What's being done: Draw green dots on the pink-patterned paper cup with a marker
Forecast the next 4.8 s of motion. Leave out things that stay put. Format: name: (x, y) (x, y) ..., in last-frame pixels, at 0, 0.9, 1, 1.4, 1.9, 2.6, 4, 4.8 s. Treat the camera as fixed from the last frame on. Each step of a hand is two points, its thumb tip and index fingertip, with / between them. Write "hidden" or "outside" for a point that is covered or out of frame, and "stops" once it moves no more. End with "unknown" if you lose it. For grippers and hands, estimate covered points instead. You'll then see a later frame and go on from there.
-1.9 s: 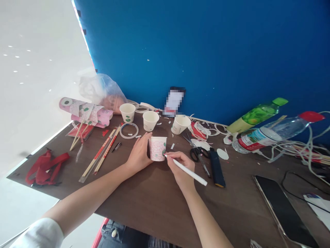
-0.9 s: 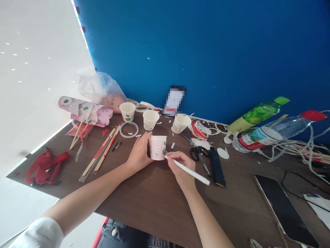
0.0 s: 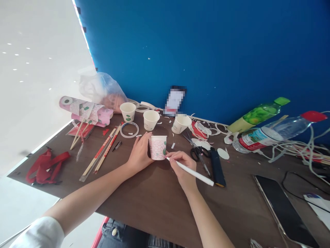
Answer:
right hand: (170, 157)/(172, 162) (166, 160)/(169, 163) (166, 159)/(169, 162) (169, 157)/(172, 162) (168, 156)/(171, 161) (171, 155)/(173, 159) (167, 158)/(169, 161) (170, 154)/(172, 153)

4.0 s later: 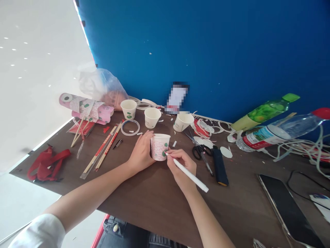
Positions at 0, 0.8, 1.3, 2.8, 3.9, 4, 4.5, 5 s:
white marker pen: (188, 174) (191, 168) (191, 168) (192, 166) (194, 165) (197, 163) (196, 166) (195, 168)
right hand: (168, 156)/(170, 159) (172, 152)/(173, 151) (171, 153)/(173, 155) (171, 154)/(173, 158) (174, 152)/(176, 155) (178, 151)/(179, 153) (201, 152)/(176, 149) (178, 150)/(178, 149)

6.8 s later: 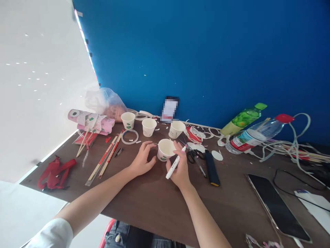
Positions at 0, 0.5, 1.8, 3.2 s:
pink-patterned paper cup: (166, 149) (165, 145) (165, 120) (160, 126)
left hand: (154, 157)/(156, 146) (155, 160)/(160, 159) (163, 123)/(161, 123) (169, 116)/(163, 107)
right hand: (169, 159)/(172, 152) (171, 156)/(172, 154) (175, 155)/(175, 150) (171, 157)/(170, 151)

